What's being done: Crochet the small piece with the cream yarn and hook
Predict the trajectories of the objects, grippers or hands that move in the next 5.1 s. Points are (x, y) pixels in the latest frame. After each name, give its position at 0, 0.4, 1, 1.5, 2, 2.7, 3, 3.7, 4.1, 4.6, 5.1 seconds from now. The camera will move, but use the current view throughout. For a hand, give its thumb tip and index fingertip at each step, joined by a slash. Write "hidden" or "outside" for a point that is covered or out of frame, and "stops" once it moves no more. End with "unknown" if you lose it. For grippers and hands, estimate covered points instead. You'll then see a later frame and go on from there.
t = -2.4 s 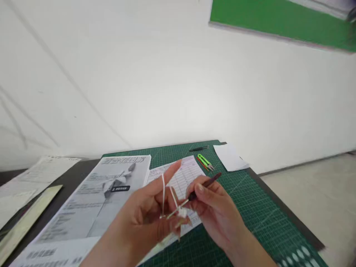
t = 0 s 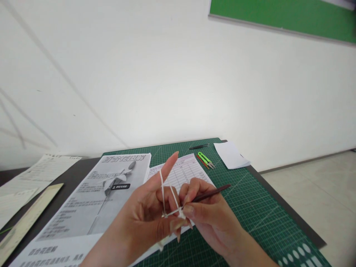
dark-handled crochet hook: (200, 197) (198, 191) (199, 187) (211, 188) (218, 191) (225, 195) (220, 192) (195, 190) (188, 200) (194, 209) (190, 197)
small cream crochet piece: (181, 214) (182, 209) (182, 216) (181, 217) (181, 218) (181, 214) (180, 213) (181, 206) (183, 211) (186, 222) (182, 211)
left hand: (186, 216)/(175, 156) (189, 210)/(174, 156) (186, 214)/(175, 160) (185, 216)/(178, 163) (185, 217)/(178, 164) (185, 216)/(176, 164) (184, 212)/(175, 162) (186, 208)/(173, 156) (186, 212)/(171, 155) (186, 224)/(179, 160) (188, 216)/(166, 151)
right hand: (186, 211)/(193, 205) (197, 185)/(193, 189) (199, 181)/(199, 189) (211, 185)/(209, 192) (218, 195)/(214, 198) (218, 197)/(214, 201) (216, 193)/(213, 200) (196, 183)/(195, 186) (189, 193)/(187, 197) (195, 201)/(191, 206) (194, 198)/(191, 196)

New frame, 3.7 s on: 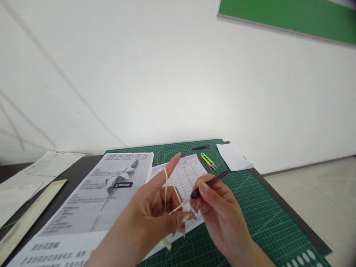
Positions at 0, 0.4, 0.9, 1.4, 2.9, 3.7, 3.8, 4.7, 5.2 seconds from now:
dark-handled crochet hook: (200, 191) (193, 201) (199, 211) (195, 198) (217, 193) (248, 220) (255, 230) (200, 221) (218, 234)
small cream crochet piece: (186, 207) (188, 212) (191, 223) (187, 212) (187, 221) (186, 215) (185, 213) (181, 196) (185, 199)
left hand: (191, 209)/(177, 156) (192, 213)/(175, 155) (192, 226)/(184, 160) (194, 217)/(171, 151) (191, 223)/(179, 159) (191, 215)/(175, 159) (190, 213)/(173, 159) (185, 190)/(164, 160) (189, 193)/(166, 159)
right hand: (201, 184)/(200, 187) (195, 193)/(192, 198) (201, 202)/(196, 207) (200, 199)/(196, 197) (216, 188)/(216, 196) (225, 221)/(218, 222) (223, 231)/(213, 228) (199, 226)/(195, 222) (196, 215)/(188, 211)

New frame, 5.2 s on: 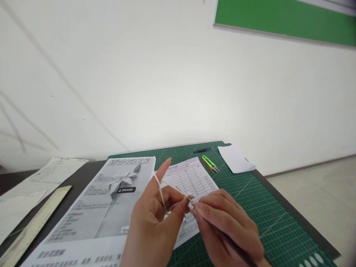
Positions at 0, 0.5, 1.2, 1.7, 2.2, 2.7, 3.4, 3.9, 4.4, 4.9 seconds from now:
dark-handled crochet hook: (222, 236) (220, 203) (206, 219) (205, 223) (209, 225) (210, 223) (220, 204) (225, 189) (208, 175) (203, 177)
small cream crochet piece: (190, 202) (190, 200) (183, 198) (183, 194) (183, 191) (183, 194) (184, 192) (187, 195) (192, 207) (195, 208)
left hand: (193, 196)/(169, 163) (195, 202)/(177, 170) (185, 199)/(163, 170) (182, 189)/(150, 165) (183, 187)/(145, 160) (184, 190)/(144, 161) (189, 190)/(149, 160) (192, 193)/(157, 162) (200, 203)/(169, 166) (203, 207)/(173, 164)
right hand: (200, 218)/(193, 213) (207, 206)/(206, 203) (201, 218)/(187, 218) (195, 213)/(181, 209) (198, 212)/(187, 209) (200, 213)/(189, 212) (208, 205)/(203, 200) (207, 189)/(204, 198) (200, 160)/(208, 176) (197, 161)/(203, 173)

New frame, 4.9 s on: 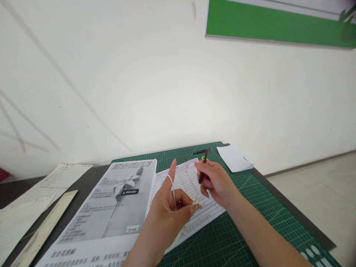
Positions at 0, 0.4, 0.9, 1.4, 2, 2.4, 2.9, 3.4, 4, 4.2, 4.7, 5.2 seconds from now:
dark-handled crochet hook: (201, 177) (202, 179) (194, 181) (192, 183) (195, 179) (194, 179) (201, 182) (219, 178) (212, 186) (212, 185) (212, 184) (213, 195)
small cream crochet piece: (195, 205) (198, 209) (190, 193) (189, 195) (184, 188) (184, 189) (184, 188) (220, 205) (210, 219) (212, 215) (209, 212) (184, 191)
left hand: (201, 203)/(173, 165) (203, 208)/(179, 165) (191, 192)/(164, 163) (194, 197)/(163, 163) (187, 188)/(151, 162) (188, 189)/(151, 164) (190, 186)/(157, 164) (161, 168)/(163, 164) (175, 175)/(196, 181) (154, 172)/(169, 176) (172, 182)/(159, 222) (196, 190)/(186, 161)
right hand: (195, 161)/(201, 172) (193, 165)/(201, 173) (193, 170)/(191, 176) (194, 173)/(191, 178) (193, 178)/(192, 176) (192, 178)/(191, 176) (184, 186)/(187, 181) (206, 191)/(208, 184) (196, 206)/(197, 197) (198, 203)/(198, 194) (197, 202)/(198, 194) (192, 193)/(187, 193)

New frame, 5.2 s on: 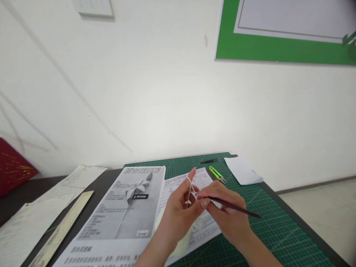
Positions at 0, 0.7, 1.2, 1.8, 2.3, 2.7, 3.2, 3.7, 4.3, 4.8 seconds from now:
dark-handled crochet hook: (224, 202) (220, 194) (212, 192) (218, 192) (226, 191) (231, 191) (239, 196) (249, 203) (259, 217) (254, 211)
small cream crochet piece: (196, 197) (200, 196) (201, 202) (200, 212) (200, 215) (203, 216) (201, 216) (199, 214) (198, 208) (197, 208)
left hand: (208, 196)/(197, 169) (204, 197)/(189, 166) (204, 204)/(193, 168) (208, 212)/(197, 171) (211, 217)/(201, 174) (213, 222)/(204, 176) (211, 218)/(201, 175) (210, 215)/(199, 175) (207, 205)/(193, 168) (206, 204)/(192, 169)
right hand: (203, 200)/(199, 199) (208, 191)/(202, 192) (214, 191)/(212, 189) (222, 183)/(217, 191) (229, 182)/(226, 191) (236, 182)/(231, 193) (242, 193)/(235, 200) (244, 204)/(237, 208) (233, 210)/(229, 212) (236, 206)/(231, 212)

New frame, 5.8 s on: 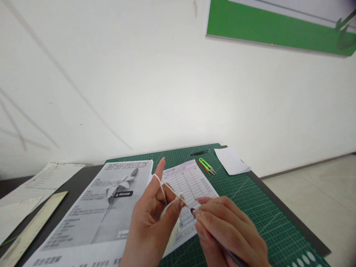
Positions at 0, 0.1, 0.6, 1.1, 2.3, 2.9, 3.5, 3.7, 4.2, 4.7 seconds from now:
dark-handled crochet hook: (212, 235) (213, 232) (222, 216) (193, 213) (197, 223) (227, 231) (228, 196) (229, 196) (208, 190) (212, 211)
small cream crochet piece: (177, 200) (177, 198) (185, 189) (175, 193) (180, 195) (179, 195) (184, 208) (186, 212) (190, 200) (182, 194)
left hand: (183, 193)/(160, 163) (181, 193)/(158, 162) (178, 197)/(163, 161) (173, 187)/(164, 160) (178, 195)/(159, 166) (181, 192)/(153, 162) (192, 208)/(173, 169) (194, 213)/(177, 173) (191, 199)/(169, 164) (184, 193)/(158, 166)
right hand: (203, 226)/(194, 223) (202, 220)/(193, 213) (203, 208)/(197, 206) (194, 225)/(182, 220) (194, 226)/(182, 218) (204, 217)/(192, 213) (222, 197)/(214, 199) (225, 197)/(216, 200) (204, 186)/(200, 186) (199, 207)/(191, 199)

